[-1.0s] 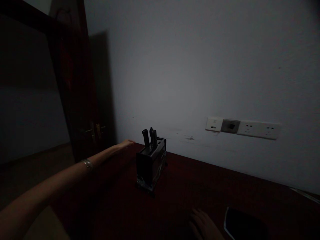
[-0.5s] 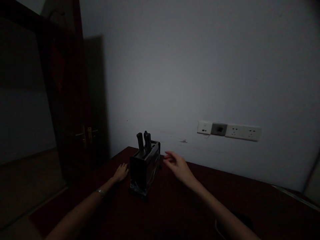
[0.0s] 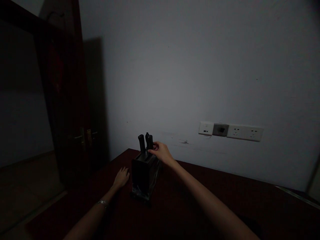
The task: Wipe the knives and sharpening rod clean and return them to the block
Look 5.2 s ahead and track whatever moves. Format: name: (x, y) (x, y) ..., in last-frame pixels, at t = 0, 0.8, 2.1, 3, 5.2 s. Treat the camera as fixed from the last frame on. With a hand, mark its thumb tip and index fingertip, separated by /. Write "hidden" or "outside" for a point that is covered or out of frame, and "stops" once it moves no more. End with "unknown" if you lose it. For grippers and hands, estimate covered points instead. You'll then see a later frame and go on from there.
steel cleaver with black handle: (150, 144) (150, 146) (149, 141) (149, 134) (204, 200)
left hand: (129, 172)/(129, 169) (129, 172)/(128, 169) (129, 172)/(128, 169) (129, 172)/(128, 169) (201, 197)/(217, 225)
right hand: (149, 151)/(151, 145) (149, 151)/(151, 151) (147, 138)/(151, 137) (148, 124)/(151, 124) (215, 233)/(202, 217)

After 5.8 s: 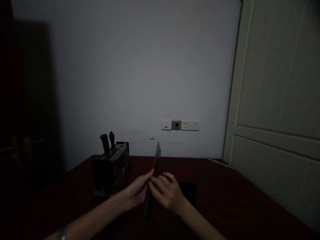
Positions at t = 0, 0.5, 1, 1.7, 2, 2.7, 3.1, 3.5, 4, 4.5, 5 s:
steel cleaver with black handle: (155, 169) (152, 162) (153, 169) (149, 178) (151, 181) (157, 183) (158, 184) (158, 178) (162, 178) (163, 179) (162, 185)
black and white wiping cloth: (186, 193) (186, 193) (186, 193) (185, 194) (184, 182) (175, 155) (162, 158) (157, 180) (158, 182) (159, 187) (163, 175)
left hand: (155, 171)/(158, 181) (151, 165)/(154, 177) (146, 171)/(151, 183) (144, 181)/(143, 193) (145, 184)/(149, 194) (150, 187)/(155, 198) (150, 188)/(155, 200) (150, 188)/(154, 200) (152, 192)/(154, 208) (153, 194)/(155, 211) (153, 194)/(155, 212)
right hand: (155, 189)/(149, 185) (164, 196)/(157, 181) (190, 183)/(191, 179) (188, 187)/(190, 185) (186, 175)/(188, 176) (176, 154)/(177, 152) (167, 167)/(159, 157) (159, 189)/(150, 181) (160, 190)/(153, 181) (161, 189)/(153, 183) (164, 181)/(156, 175)

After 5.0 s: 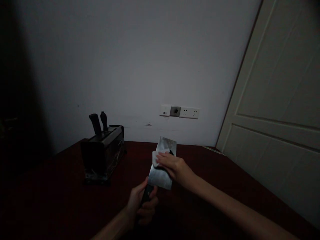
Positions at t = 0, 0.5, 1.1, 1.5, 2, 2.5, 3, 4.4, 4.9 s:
steel cleaver with black handle: (161, 170) (163, 175) (161, 174) (161, 172) (157, 170) (154, 170) (158, 168) (156, 172) (153, 173)
black and white wiping cloth: (162, 159) (165, 142) (167, 151) (172, 146) (167, 154) (164, 162) (155, 180) (164, 145) (161, 151)
left hand: (150, 178)/(152, 196) (151, 181)/(153, 201) (151, 181)/(152, 200) (149, 178)/(149, 197) (146, 175)/(146, 193) (146, 176)/(144, 192) (147, 177)/(146, 195) stops
right hand: (162, 166)/(154, 160) (160, 151)/(155, 145) (165, 160)/(159, 153) (169, 155)/(164, 148) (165, 164)/(159, 157) (165, 170)/(158, 163) (161, 180)/(152, 173) (158, 147)/(155, 139) (158, 154)/(155, 145)

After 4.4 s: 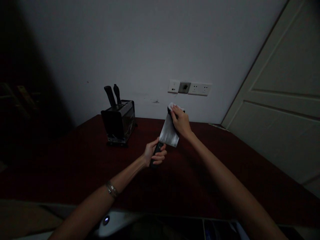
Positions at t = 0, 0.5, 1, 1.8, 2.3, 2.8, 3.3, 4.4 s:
black and white wiping cloth: (175, 111) (172, 117) (169, 124) (167, 121) (171, 116) (179, 112) (177, 117) (178, 126)
right hand: (169, 115)/(166, 109) (168, 121)/(166, 114) (168, 127)/(164, 120) (166, 122)/(161, 116) (167, 121)/(163, 114) (173, 117)/(170, 111) (171, 126)/(167, 118) (174, 138)/(167, 130)

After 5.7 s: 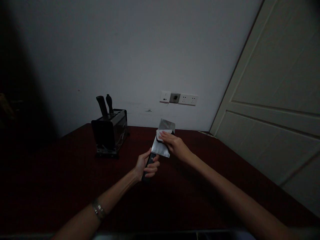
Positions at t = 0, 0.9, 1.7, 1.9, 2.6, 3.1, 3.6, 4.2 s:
black and white wiping cloth: (164, 136) (162, 132) (171, 125) (162, 142) (170, 133) (165, 136) (162, 133) (174, 123)
right hand: (165, 143)/(157, 137) (161, 137)/(155, 131) (168, 129)/(164, 123) (162, 147)/(155, 140) (167, 142)/(161, 136) (165, 145)/(157, 139) (164, 139)/(156, 134) (172, 127)/(167, 122)

